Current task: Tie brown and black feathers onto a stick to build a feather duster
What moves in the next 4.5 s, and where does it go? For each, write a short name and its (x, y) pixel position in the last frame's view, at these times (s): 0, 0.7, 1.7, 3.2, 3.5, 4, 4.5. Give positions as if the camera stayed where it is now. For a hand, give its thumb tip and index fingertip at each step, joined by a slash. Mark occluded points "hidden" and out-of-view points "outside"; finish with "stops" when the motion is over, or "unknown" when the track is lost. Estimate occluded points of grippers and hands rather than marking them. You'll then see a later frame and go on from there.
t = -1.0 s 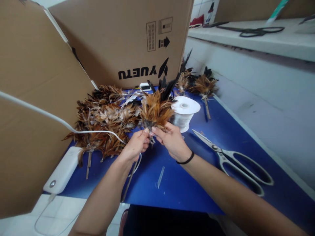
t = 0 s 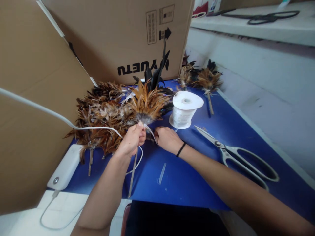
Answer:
brown and black feather duster on a stick: (147, 106) hidden (152, 107) (155, 110) (155, 110) (157, 109) (154, 108)
thin white ribbon strand: (150, 131) hidden (153, 135) (155, 137) (155, 139) (157, 139) (153, 131)
right hand: (157, 134)/(156, 136) (152, 130)/(153, 126) (151, 125)/(155, 128) (151, 129)/(154, 129) (150, 128)/(155, 128) (150, 126)/(158, 128) (151, 131)/(155, 130)

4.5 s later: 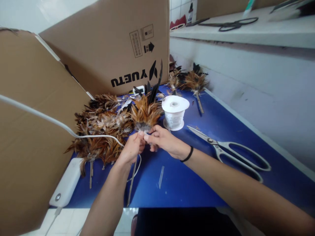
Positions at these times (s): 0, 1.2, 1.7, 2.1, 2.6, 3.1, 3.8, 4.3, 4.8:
brown and black feather duster on a stick: (145, 115) (170, 120) (206, 179) (161, 142) (128, 117) (116, 104) (131, 101) (141, 105) (141, 108)
thin white ribbon strand: (147, 136) hidden (159, 184) (141, 156) (125, 131) (121, 130) (127, 124) (139, 131) (144, 136)
left hand: (146, 130)/(143, 140) (153, 148)/(150, 158) (165, 193)/(152, 207) unknown

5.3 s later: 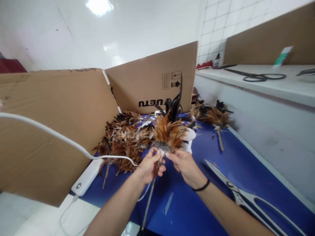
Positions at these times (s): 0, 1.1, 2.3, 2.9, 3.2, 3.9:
brown and black feather duster on a stick: (167, 136) (166, 133) (146, 122) (149, 125) (150, 128) (164, 133)
white ribbon spool: (188, 140) (188, 140) (197, 130) (206, 130) stops
thin white ribbon strand: (165, 154) (163, 152) (172, 147) (163, 154) (159, 153) (164, 152)
small brown feather tuft: (155, 161) (155, 161) (155, 161) (155, 161) (154, 166) (170, 150)
left hand: (162, 151)/(160, 154) (163, 149)/(162, 157) (147, 135)/(144, 142) (146, 137)/(145, 145) (147, 138)/(149, 144) (158, 145)/(157, 153)
right hand: (165, 153)/(166, 156) (165, 151)/(166, 156) (190, 147)/(190, 138) (169, 157)/(166, 157) (163, 168)/(163, 171) (165, 149)/(166, 149)

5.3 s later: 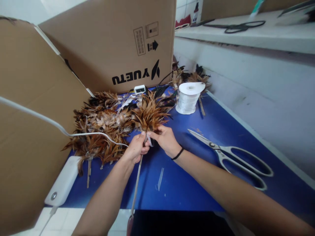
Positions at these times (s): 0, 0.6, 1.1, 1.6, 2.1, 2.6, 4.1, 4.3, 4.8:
thin white ribbon strand: (149, 139) (147, 135) (147, 134) (149, 135) (150, 133) stops

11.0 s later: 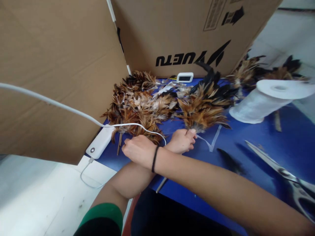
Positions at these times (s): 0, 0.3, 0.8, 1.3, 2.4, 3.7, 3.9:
brown and black feather duster on a stick: (203, 111) (200, 110) (200, 107) (207, 108) (216, 113) (213, 115) (212, 115)
thin white ribbon strand: (211, 147) (210, 146) (220, 136) (231, 124) (209, 135) (205, 136) (204, 136)
single brown feather: hidden (128, 140) (204, 131) (206, 129) (214, 127) hidden hidden
left hand: (198, 128)/(196, 137) (196, 129)/(196, 137) (199, 126)/(197, 133) (204, 126)/(199, 134) (210, 129)/(200, 137) stops
right hand: (121, 144)/(133, 152) (117, 146)/(133, 152) (208, 133)/(204, 130) (222, 132)/(216, 129) (215, 131)/(213, 132) (209, 132)/(208, 135) (207, 132)/(206, 134)

